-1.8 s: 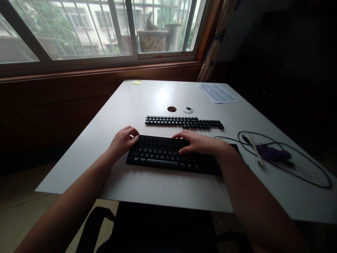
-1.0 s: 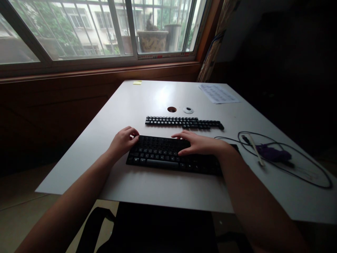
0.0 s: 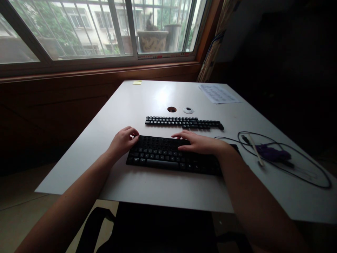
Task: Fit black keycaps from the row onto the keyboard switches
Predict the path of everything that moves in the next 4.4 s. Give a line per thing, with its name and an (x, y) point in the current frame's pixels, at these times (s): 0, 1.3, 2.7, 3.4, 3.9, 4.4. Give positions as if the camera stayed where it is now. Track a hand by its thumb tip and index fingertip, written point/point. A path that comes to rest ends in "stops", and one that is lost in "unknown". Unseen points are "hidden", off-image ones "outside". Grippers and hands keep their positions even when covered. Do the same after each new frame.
right hand: (179, 152)/(172, 138) (179, 152)/(172, 139) (185, 131)/(179, 128) (188, 131)/(183, 129) (185, 134)/(181, 130) (184, 135)/(183, 134)

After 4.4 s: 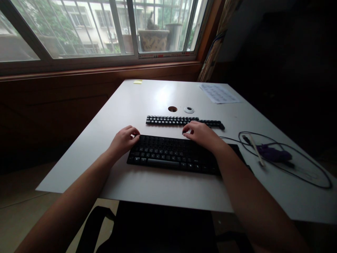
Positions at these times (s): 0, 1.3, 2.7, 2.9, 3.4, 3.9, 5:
black keycap: (184, 133) (183, 152) (183, 153) hidden hidden hidden hidden
right hand: (185, 134)/(183, 133) (186, 153)/(184, 152) (184, 152)/(179, 139) (184, 153)/(177, 138) stops

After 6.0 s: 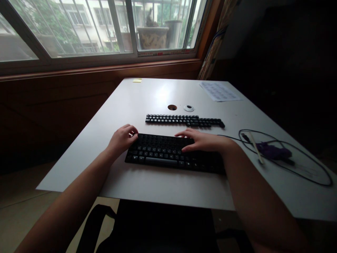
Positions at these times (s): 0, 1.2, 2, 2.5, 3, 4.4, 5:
black keyboard: (181, 153) (181, 153) (181, 153) (181, 153) (181, 153) (179, 159) (180, 160)
left hand: (137, 135)/(137, 136) (137, 135)/(137, 136) (137, 135)/(138, 136) (138, 135)/(138, 136) (137, 135)/(136, 134) (133, 127)/(135, 135) (133, 128)/(135, 136)
right hand: (183, 151)/(175, 137) (183, 150)/(175, 137) (183, 152)/(175, 137) (183, 151)/(175, 137) (183, 151)/(175, 137) (191, 137)/(192, 144) (190, 137)/(190, 143)

